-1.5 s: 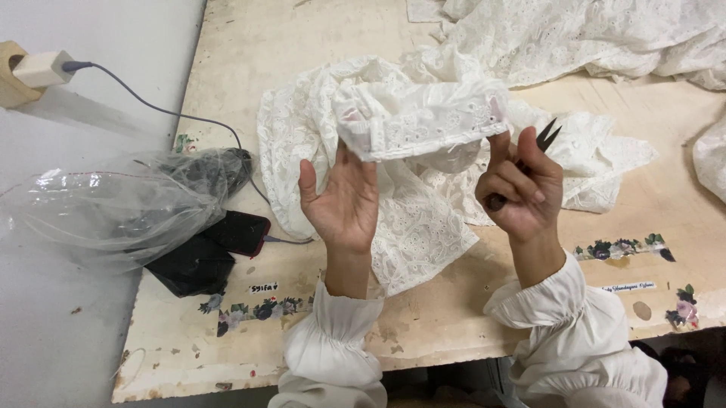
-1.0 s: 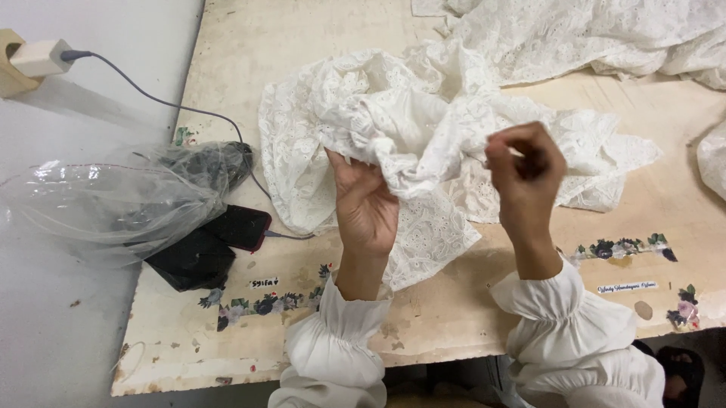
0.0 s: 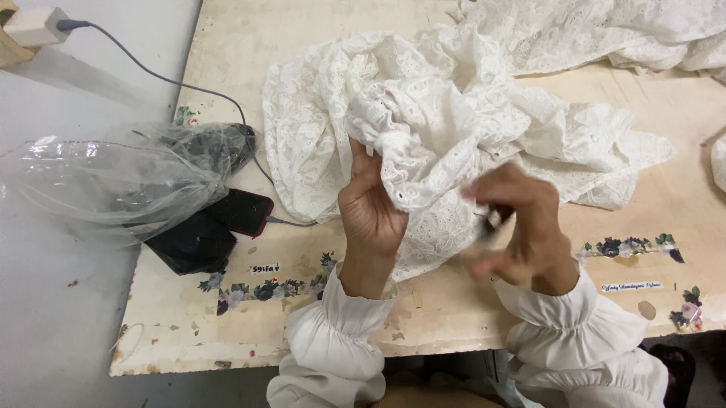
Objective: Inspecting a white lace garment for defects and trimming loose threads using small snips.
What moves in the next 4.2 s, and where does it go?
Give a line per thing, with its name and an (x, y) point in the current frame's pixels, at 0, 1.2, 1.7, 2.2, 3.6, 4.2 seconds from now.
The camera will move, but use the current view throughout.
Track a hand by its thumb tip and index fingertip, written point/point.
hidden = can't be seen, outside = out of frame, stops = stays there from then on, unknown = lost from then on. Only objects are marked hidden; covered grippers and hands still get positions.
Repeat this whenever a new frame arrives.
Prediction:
white lace garment: (429, 134) (426, 133) (430, 133) (437, 128) (436, 141) (450, 145)
small black thread snips: (490, 224) (472, 220) (501, 229) (573, 141) hidden (508, 186)
left hand: (384, 174)/(356, 120) (391, 170)/(362, 119) (390, 173)/(368, 117) (333, 137)/(351, 119) (468, 238)/(446, 188) (415, 164)/(410, 138)
right hand: (474, 269)/(471, 205) (456, 225)/(461, 221) (454, 207)/(460, 216) (589, 111)/(533, 107) (670, 109)/(670, 87) (462, 178)/(470, 144)

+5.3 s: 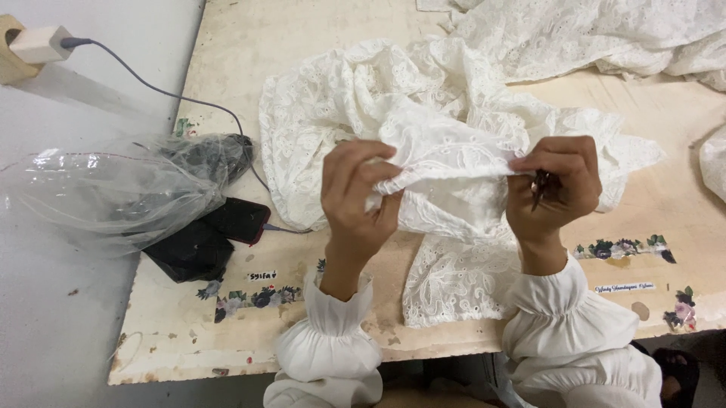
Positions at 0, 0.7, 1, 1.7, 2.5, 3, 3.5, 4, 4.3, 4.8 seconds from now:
white lace garment: (431, 147) (441, 148) (437, 145) (461, 139) (448, 127) (445, 139) (447, 139) (454, 138) (448, 139) (444, 140)
small black thread snips: (541, 187) (514, 180) (514, 183) (530, 166) (483, 186) (513, 186) (573, 183) (496, 227) (489, 236) (517, 182)
left hand: (409, 175)/(402, 163) (424, 172)/(395, 128) (456, 200)/(446, 209) (462, 201)/(489, 187) (448, 186)/(464, 144) (457, 193)/(455, 178) (432, 175)/(432, 203) (459, 180)/(463, 197) (444, 181)/(448, 210) (439, 181)/(409, 217)
right hand: (531, 159)/(519, 167) (468, 187)/(463, 179) (474, 179)/(474, 178) (492, 139)/(493, 137) (464, 178)/(469, 176) (465, 189)/(468, 183) (501, 181)/(502, 190) (465, 185)/(466, 185) (476, 191)/(459, 191) (494, 198)/(511, 168)

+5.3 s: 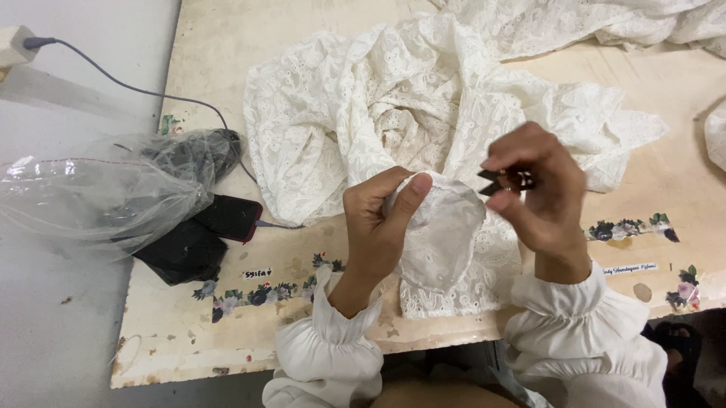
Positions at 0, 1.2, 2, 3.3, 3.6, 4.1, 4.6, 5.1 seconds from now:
small black thread snips: (505, 181) (490, 211) (502, 182) (537, 196) (503, 229) (537, 199) (476, 191) (496, 223)
left hand: (426, 178)/(407, 204) (425, 189)/(421, 206) (422, 184)/(426, 217) (433, 189)/(372, 155) (427, 184)/(363, 154) (421, 183)/(363, 157) (427, 184)/(374, 159) (424, 185)/(374, 159)
right hand: (478, 200)/(483, 170) (450, 177)/(454, 168) (478, 192)/(491, 167) (487, 175)/(485, 179) (454, 194)/(457, 189) (490, 191)/(493, 175) (464, 193)/(468, 175) (469, 222)/(466, 202)

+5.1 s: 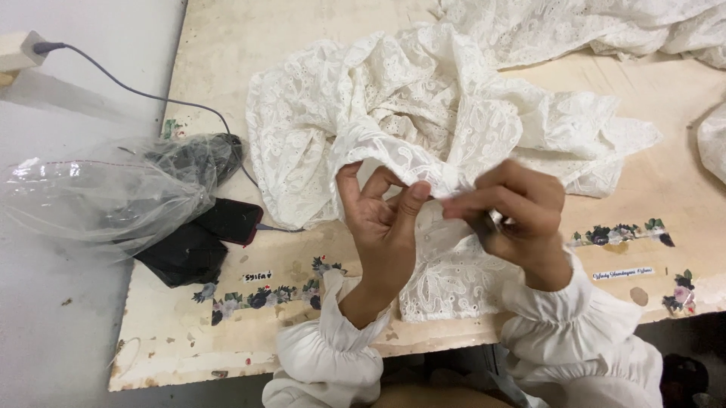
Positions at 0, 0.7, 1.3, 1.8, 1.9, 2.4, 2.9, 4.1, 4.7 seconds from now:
white lace garment: (422, 138) (425, 139) (425, 138) (426, 137) (426, 138) (426, 135) (424, 134) (424, 138) (439, 141)
small black thread snips: (490, 222) (575, 159) (534, 178) (529, 210) (531, 210) (513, 208) (497, 193) (480, 216) (612, 118)
left hand: (420, 186)/(372, 161) (447, 230)/(438, 202) (432, 198)/(414, 195) (408, 194)/(404, 221) (404, 197)/(405, 224) (444, 200)/(441, 210) (420, 203)/(423, 223) (406, 192)/(417, 202) (409, 181)/(385, 165)
right hand: (464, 221)/(461, 203) (531, 129)/(531, 131) (482, 190)/(480, 181) (473, 228)/(478, 185) (478, 227)/(471, 182) (448, 194)/(455, 192) (483, 193)/(473, 172) (451, 219)/(457, 182) (571, 118)/(572, 135)

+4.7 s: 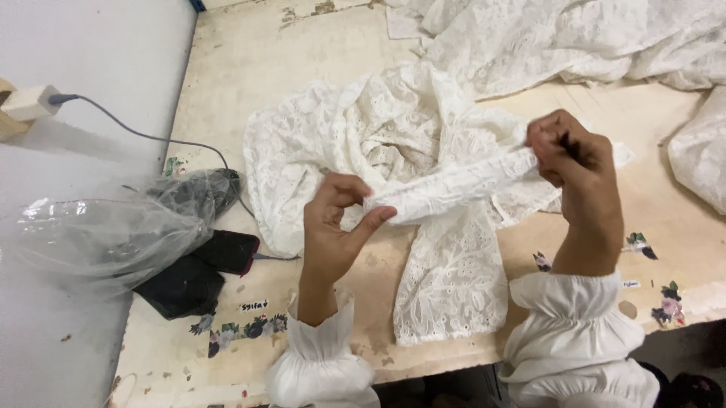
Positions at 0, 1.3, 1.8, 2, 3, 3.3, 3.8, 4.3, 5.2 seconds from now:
white lace garment: (417, 170) (409, 176) (415, 158) (414, 144) (410, 196) (413, 242) (430, 293) (429, 301) (444, 292)
small black thread snips: (569, 145) (617, 228) (593, 200) (594, 195) (610, 197) (618, 220) outside outside outside
left hand: (391, 207)/(369, 194) (352, 261)/(342, 247) (454, 180)/(456, 182) (453, 162)/(449, 165) (409, 276)/(400, 250) (421, 354)/(419, 344) outside/(438, 380) outside/(437, 388) outside/(441, 351)
right hand: (535, 146)/(537, 161) (586, 224)/(591, 221) (598, 187)/(599, 190) (592, 181)/(600, 178) (607, 180)/(609, 181) (612, 201)/(624, 191) (526, 401)/(532, 395) outside outside

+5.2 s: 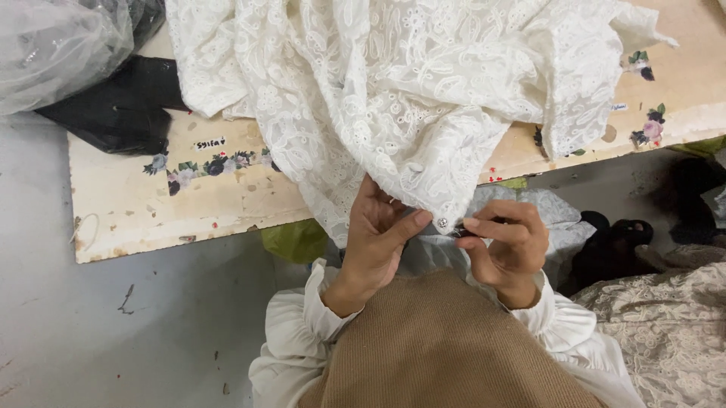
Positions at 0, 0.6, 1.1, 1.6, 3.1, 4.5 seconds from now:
white lace garment: (403, 82) (406, 73) (401, 76) (395, 73) (376, 83) (374, 96)
small black thread snips: (467, 229) (502, 217) (485, 201) (484, 212) (555, 184) (440, 204)
left hand: (428, 214)/(397, 156) (451, 213)/(434, 186) (433, 189)/(433, 216) (418, 188)/(420, 197) (338, 188)/(336, 185) (406, 206)/(389, 213)
right hand: (458, 232)/(466, 225) (463, 203)/(461, 203) (474, 204)/(466, 183) (442, 205)/(455, 194) (530, 171)/(519, 152) (431, 207)/(434, 198)

